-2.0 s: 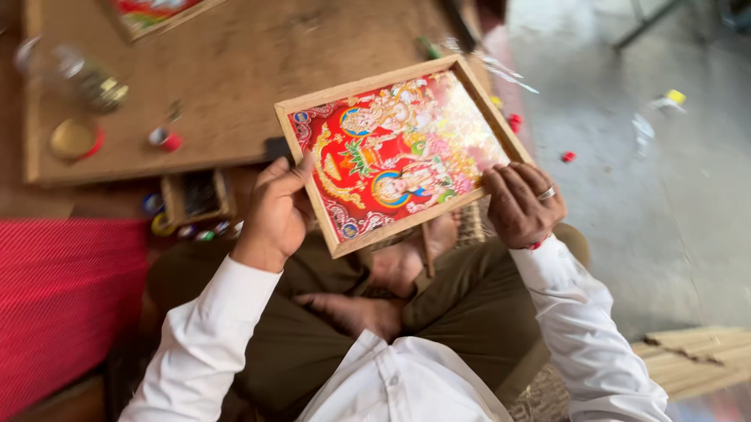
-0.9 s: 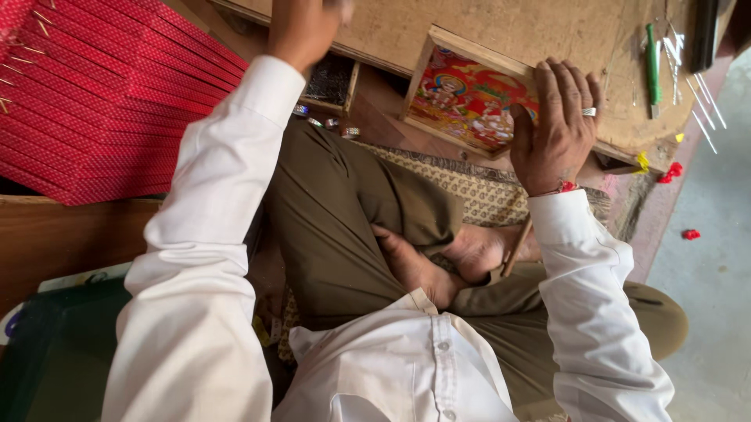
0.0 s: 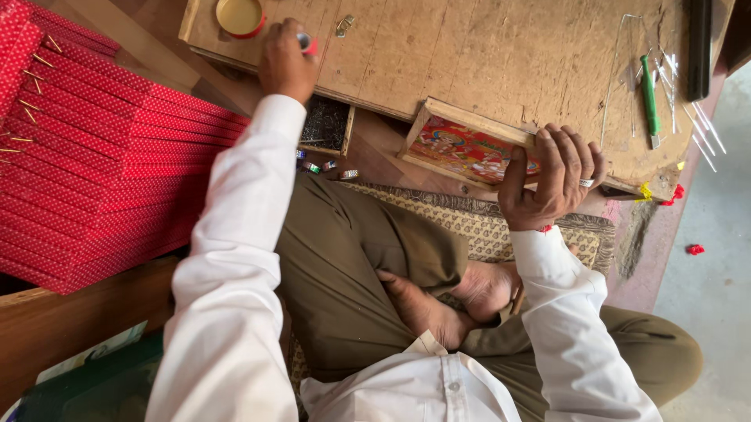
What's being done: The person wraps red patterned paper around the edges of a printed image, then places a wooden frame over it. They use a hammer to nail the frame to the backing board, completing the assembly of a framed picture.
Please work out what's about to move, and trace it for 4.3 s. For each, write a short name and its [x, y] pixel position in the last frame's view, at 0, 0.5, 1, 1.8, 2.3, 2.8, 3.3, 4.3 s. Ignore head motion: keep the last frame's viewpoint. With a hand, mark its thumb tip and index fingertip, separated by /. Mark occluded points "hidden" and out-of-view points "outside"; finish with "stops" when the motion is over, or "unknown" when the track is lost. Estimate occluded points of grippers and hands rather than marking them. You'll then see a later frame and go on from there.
wooden framed red picture of two deities: [475, 150] [471, 144] [481, 149] [496, 163] [496, 157] [499, 153] [510, 147] [510, 147]
small brass picture hanger: [341, 29] hidden hidden [535, 107] hidden hidden hidden hidden
left hand: [310, 52]/[300, 28] [343, 14]/outside [404, 7]/[403, 2] [496, 136]/[515, 123] [505, 138]/[504, 135] [507, 129]/[503, 130] [511, 119]/[515, 113] [515, 117]/[517, 113]
right hand: [523, 149]/[540, 133] [523, 141]/[540, 125] [525, 148]/[547, 126] [564, 128]/[563, 120] [551, 124]/[549, 123] [547, 115]/[537, 118] [559, 100]/[539, 99] [552, 91]/[537, 93]

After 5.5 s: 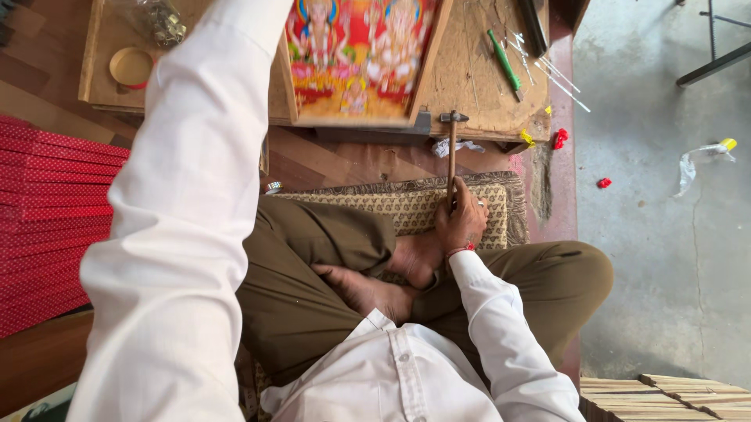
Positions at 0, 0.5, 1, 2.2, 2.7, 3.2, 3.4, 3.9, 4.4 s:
wooden framed red picture of two deities: hidden [369, 61] [368, 70] [368, 70] [368, 70] [368, 70] [371, 70] [372, 80] [373, 83]
hammer with wooden handle: [452, 164] [451, 159] [451, 154] [447, 176] [447, 176] [447, 176] [451, 179] [452, 179] [420, 172]
right hand: [446, 201]/[457, 177] [446, 200]/[456, 177] [445, 198]/[454, 176] [267, 182]/[263, 156] [234, 146]/[232, 142] [514, 181]/[514, 175] [444, 224]/[457, 204] [446, 218]/[441, 212] [432, 216]/[435, 210]

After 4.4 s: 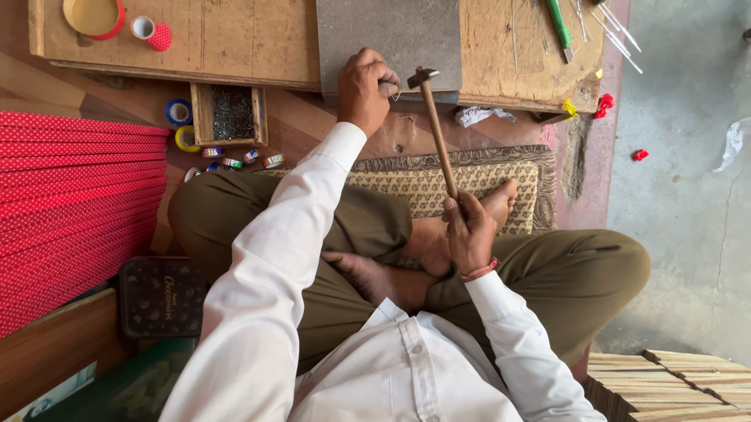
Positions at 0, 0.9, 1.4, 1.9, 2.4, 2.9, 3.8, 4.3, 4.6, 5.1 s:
wooden framed red picture of two deities: [388, 35] [389, 37] [392, 38] [392, 28] [394, 37] outside outside outside outside outside
hammer with wooden handle: [441, 150] [452, 129] [468, 110] [454, 121] [456, 124] [486, 152] [482, 150] [477, 155] [476, 152] [482, 177]
left hand: [393, 85]/[393, 84] [387, 83]/[384, 85] [380, 79]/[376, 83] [379, 80]/[377, 84] [376, 80]/[376, 83] [392, 94]/[396, 86] outside outside outside [433, 175]/[435, 172]
right hand: [450, 199]/[454, 190] [458, 198]/[464, 183] [460, 190]/[465, 181] [454, 184]/[461, 174] [455, 186]/[463, 175] [485, 191]/[470, 192] [479, 186]/[463, 185] [472, 190]/[458, 189] [467, 193]/[460, 193] [684, 266]/[724, 272]

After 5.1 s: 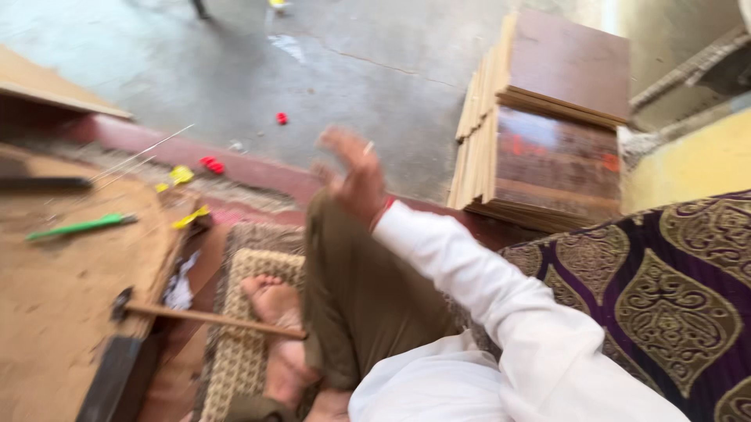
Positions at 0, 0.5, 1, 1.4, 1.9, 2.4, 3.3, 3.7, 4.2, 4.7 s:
wooden framed green deity picture: [569, 64] [566, 61] [563, 67] [572, 51] [195, 18] outside outside outside outside outside
left hand: [221, 340]/[222, 334] [253, 278]/[267, 281] [236, 263]/[253, 268] [237, 264]/[252, 272] [178, 360]/[164, 343] outside outside outside outside [198, 416]/outside
right hand: [323, 166]/[328, 141] [496, 76]/[549, 68] [501, 89]/[519, 87] [537, 33]/[540, 54] outside [198, 286]/[188, 276] [178, 299]/[176, 321] [150, 317]/[138, 318] [309, 150]/[307, 149] [462, 112]/[485, 92]

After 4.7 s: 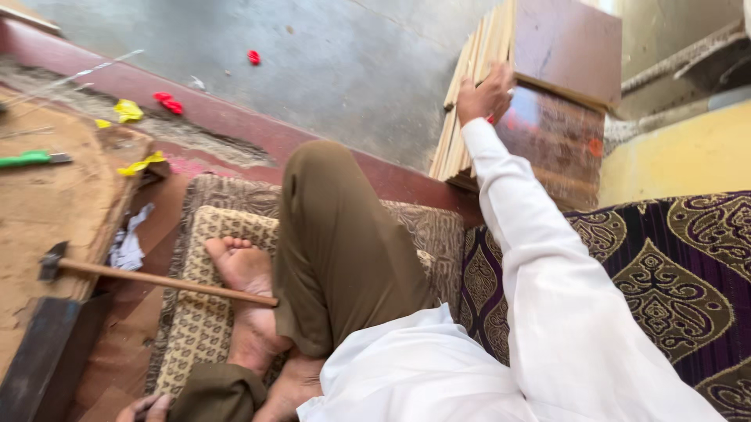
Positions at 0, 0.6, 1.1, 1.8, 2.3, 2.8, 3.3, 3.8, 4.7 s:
wooden framed red goddess picture: [567, 49] [564, 46] [585, 22] outside outside [9, 294] outside outside outside
left hand: [164, 372]/[158, 379] [158, 376]/[149, 395] [163, 385]/[156, 393] [78, 264]/outside outside outside outside outside [162, 392]/[150, 384]
right hand: [465, 74]/[491, 55] [514, 73]/[523, 80] [560, 17]/[566, 22] outside [179, 249]/[169, 254] [177, 233]/[169, 240] [185, 371]/[171, 371] [185, 371]/[180, 365] [458, 161]/[516, 128]

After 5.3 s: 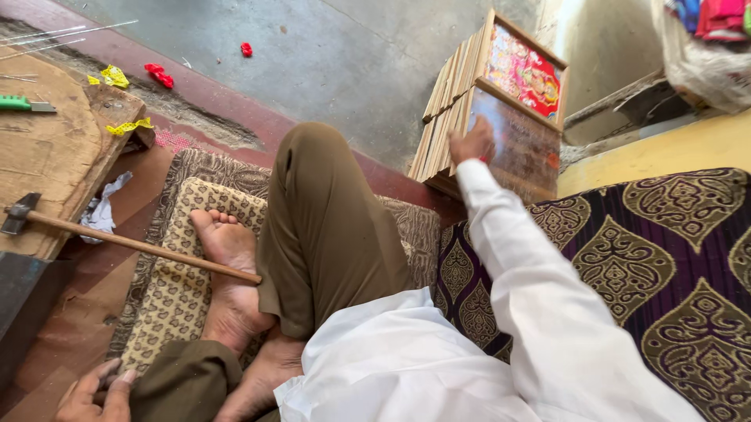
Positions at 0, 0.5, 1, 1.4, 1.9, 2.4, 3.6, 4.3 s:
wooden framed red goddess picture: [524, 70] [523, 64] [390, 52] [159, 32] [146, 153] [145, 202] [121, 292] outside
left hand: [129, 365]/[118, 357] [113, 346]/[99, 353] [87, 317]/[68, 311] [23, 174]/outside [56, 256]/[48, 226] [34, 312]/[30, 262] [49, 399]/outside outside
right hand: [449, 131]/[477, 116] [469, 67]/[488, 65] unknown

